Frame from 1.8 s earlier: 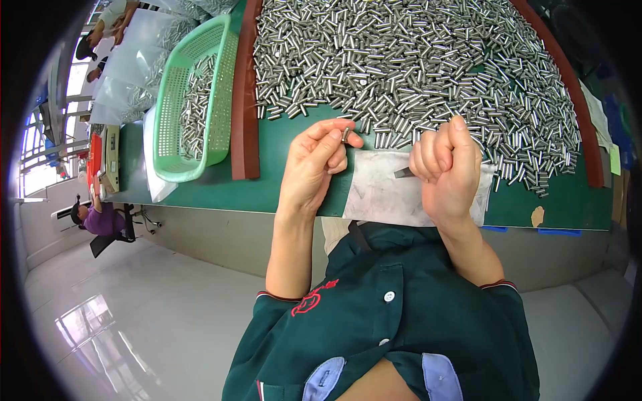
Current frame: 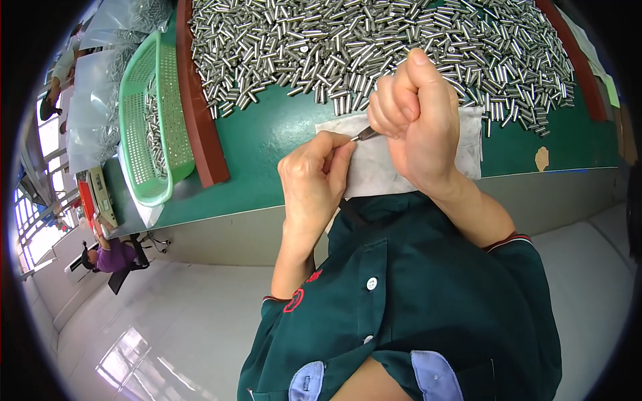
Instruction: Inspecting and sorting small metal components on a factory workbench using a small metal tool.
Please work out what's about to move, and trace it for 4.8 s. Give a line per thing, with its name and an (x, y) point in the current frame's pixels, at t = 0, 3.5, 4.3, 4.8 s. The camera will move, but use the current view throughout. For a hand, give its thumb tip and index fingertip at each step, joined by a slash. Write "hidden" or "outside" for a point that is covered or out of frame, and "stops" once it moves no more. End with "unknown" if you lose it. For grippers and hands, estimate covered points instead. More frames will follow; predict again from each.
handful of small metal pins: (353, 140) (286, 105) (274, 120) (295, 95)
left hand: (346, 146)/(338, 149) (288, 102)/(293, 90) (297, 94)/(297, 107) (280, 91)/(284, 92)

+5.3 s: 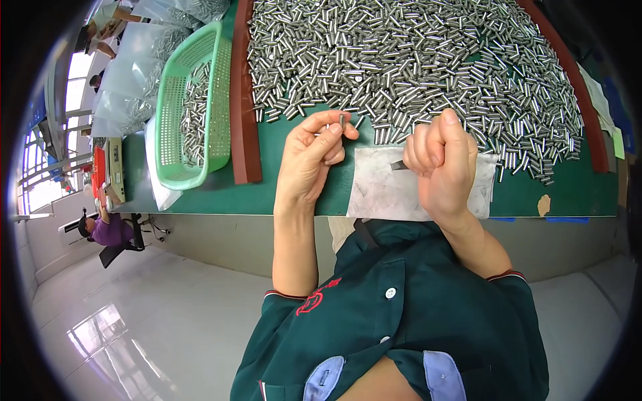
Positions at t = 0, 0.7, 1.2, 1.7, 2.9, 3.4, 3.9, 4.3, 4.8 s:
handful of small metal pins: (339, 123) (379, 171) (383, 171) (384, 170) (377, 168) (345, 165) (331, 138) (340, 137) (333, 149)
left hand: (335, 125)/(344, 115) (380, 175)/(374, 170) (379, 174)/(372, 173) (377, 174)/(372, 174) (377, 169)/(370, 172) (330, 142)/(346, 151) (354, 127)/(348, 127) (333, 135)/(343, 128) (319, 126)/(344, 126)
right hand: (446, 113)/(440, 161) (449, 109)/(439, 159) (462, 110)/(450, 158) (458, 109)/(450, 157) (436, 117)/(427, 164) (444, 117)/(433, 162) stops

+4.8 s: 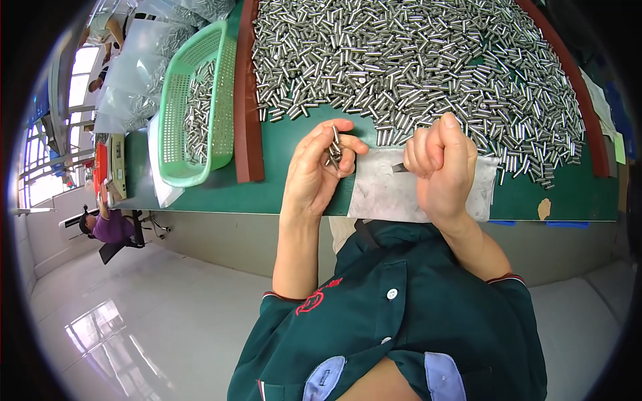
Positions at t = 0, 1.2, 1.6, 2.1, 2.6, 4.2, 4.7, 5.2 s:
handful of small metal pins: (335, 149) hidden (342, 134) (337, 144) (340, 129) hidden hidden hidden
left hand: (322, 126)/(346, 127) (386, 139)/(381, 132) (329, 137)/(328, 131) (356, 132)/(351, 125) (338, 130)/(344, 119) (366, 150)/(381, 137) (364, 152)/(377, 137) (365, 145)/(371, 135)

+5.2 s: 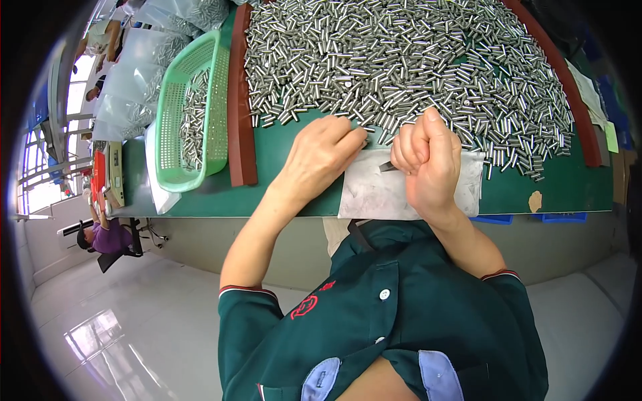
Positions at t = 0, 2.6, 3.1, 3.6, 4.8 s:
left hand: (354, 146)/(359, 137) (322, 129)/(336, 131) (323, 128)/(347, 132) (364, 138)/(366, 132) (330, 121)/(343, 122)

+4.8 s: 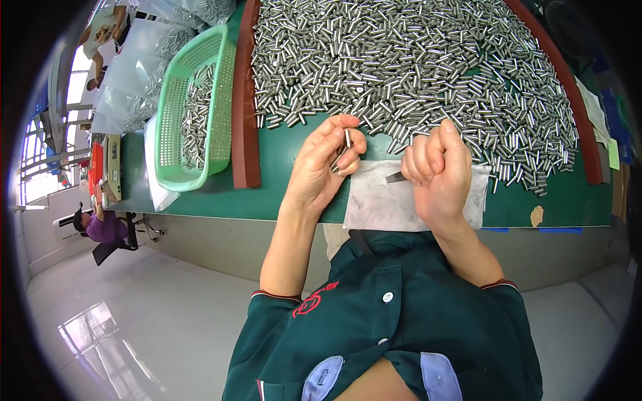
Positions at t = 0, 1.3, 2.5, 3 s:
handful of small metal pins: (341, 150) (342, 145) hidden (341, 134)
left hand: (340, 127)/(352, 129) (329, 115)/(349, 122) (362, 139)/(363, 131) (352, 130)/(353, 122)

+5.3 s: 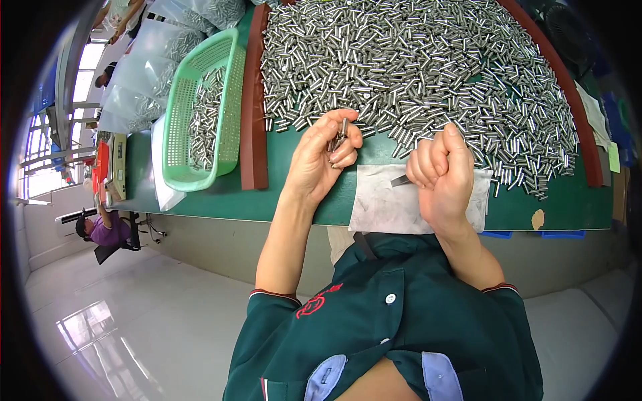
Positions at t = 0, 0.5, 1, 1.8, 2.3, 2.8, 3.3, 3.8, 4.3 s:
small metal blade tool: hidden (401, 181) (402, 181) (403, 181) (405, 183) (403, 179) (392, 193) (402, 188) (399, 180)
left hand: (331, 123)/(352, 114) (295, 117)/(310, 117) (282, 114)/(276, 110) (360, 144)/(360, 132) (364, 148)/(361, 133) (361, 149)/(361, 137) (344, 158)/(355, 140) (354, 152)/(360, 138) (362, 141)/(366, 132)

